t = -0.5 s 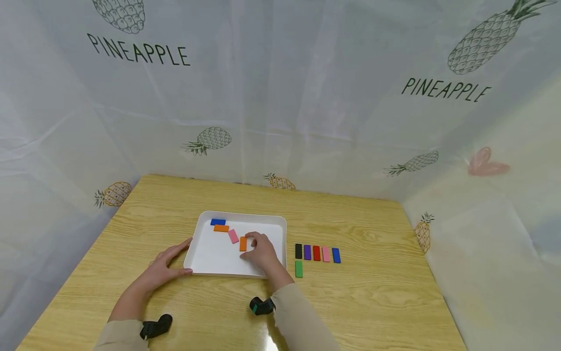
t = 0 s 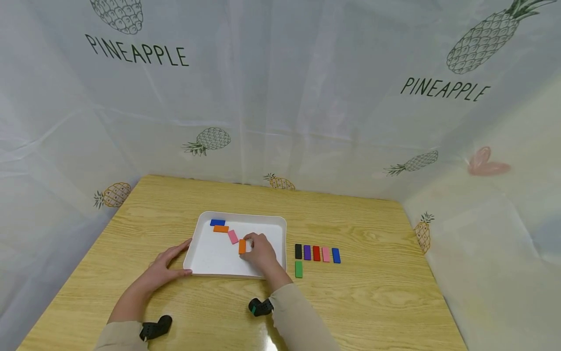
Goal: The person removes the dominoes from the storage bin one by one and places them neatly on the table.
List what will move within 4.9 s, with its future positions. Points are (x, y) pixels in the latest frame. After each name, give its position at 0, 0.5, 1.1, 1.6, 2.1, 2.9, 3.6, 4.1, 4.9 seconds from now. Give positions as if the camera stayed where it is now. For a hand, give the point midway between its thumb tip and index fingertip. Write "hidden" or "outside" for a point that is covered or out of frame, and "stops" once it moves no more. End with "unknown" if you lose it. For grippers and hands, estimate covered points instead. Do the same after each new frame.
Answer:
orange domino: (242, 247) (245, 252) (263, 260) (291, 261) (309, 266) stops
right hand: (241, 251) (243, 257) (262, 265) (292, 265) (310, 270) (310, 274) (310, 274) (310, 271) (260, 251)

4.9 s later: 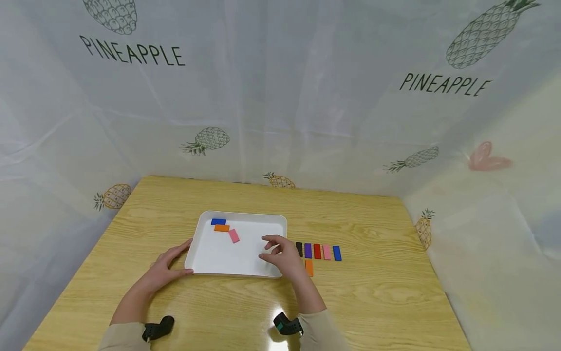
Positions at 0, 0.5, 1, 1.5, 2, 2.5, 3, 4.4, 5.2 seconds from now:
blue domino: (218, 221) (218, 221) (218, 221) (218, 222) (215, 234) (218, 244) (224, 249) (242, 245) (267, 250)
orange domino: (222, 228) (222, 228) (222, 228) (222, 228) (221, 238) (223, 251) (226, 256) (243, 256) (243, 256)
right hand: (260, 250) (233, 241) (213, 236) (213, 232) (214, 241) (215, 252) (219, 259) (237, 251) (264, 250)

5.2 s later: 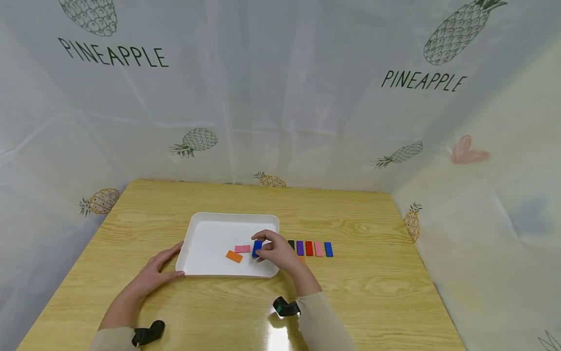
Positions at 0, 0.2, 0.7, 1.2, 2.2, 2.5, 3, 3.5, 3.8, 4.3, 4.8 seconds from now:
blue domino: (257, 249) (264, 251) (288, 253) (305, 258) (312, 265) stops
right hand: (254, 249) (264, 249) (289, 253) (305, 262) (313, 268) (312, 268) (312, 269) (312, 269) (311, 267) (282, 253) (249, 253)

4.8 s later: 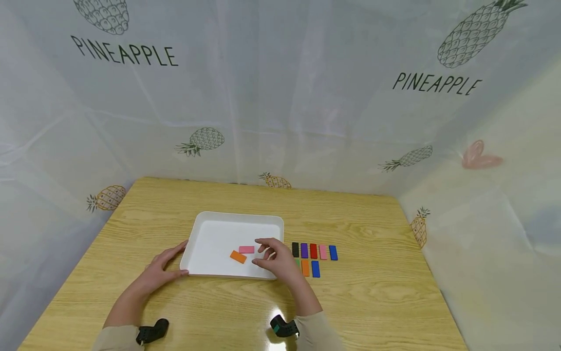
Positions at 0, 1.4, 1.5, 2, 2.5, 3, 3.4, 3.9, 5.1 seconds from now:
orange domino: (238, 257) (238, 257) (237, 257) (237, 253) (242, 249) (249, 250) (264, 249) (290, 250) (328, 259)
right hand: (254, 254) (240, 266) (240, 266) (241, 259) (245, 254) (254, 255) (270, 251) (296, 248) (334, 257)

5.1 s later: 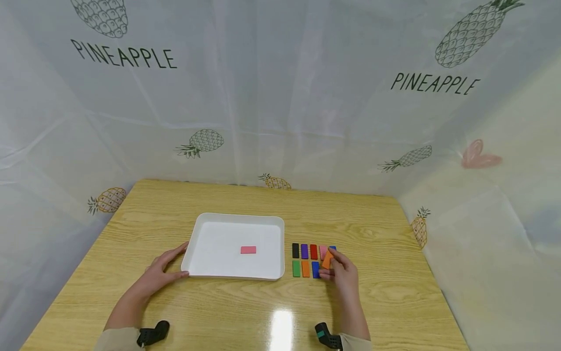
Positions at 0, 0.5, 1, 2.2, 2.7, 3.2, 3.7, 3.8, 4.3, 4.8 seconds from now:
orange domino: (328, 259) (327, 267) stops
right hand: (334, 258) (332, 267) (328, 269) (328, 271) (329, 265) (326, 269) (327, 269) (327, 267) (295, 256) (263, 255)

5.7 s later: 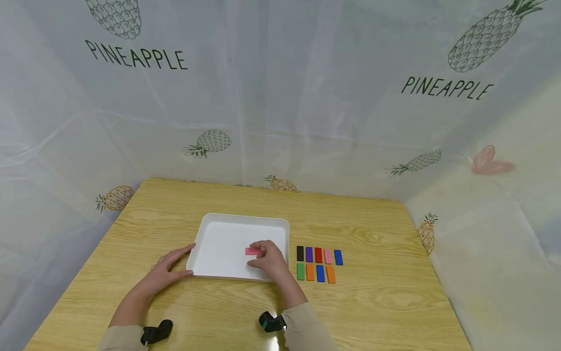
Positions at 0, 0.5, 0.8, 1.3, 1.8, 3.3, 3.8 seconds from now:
pink domino: (252, 252) (253, 252) (253, 253) (252, 254) (262, 250) (311, 260) (326, 263)
right hand: (248, 259) (252, 258) (252, 258) (253, 258) (261, 255) (310, 264) (324, 268)

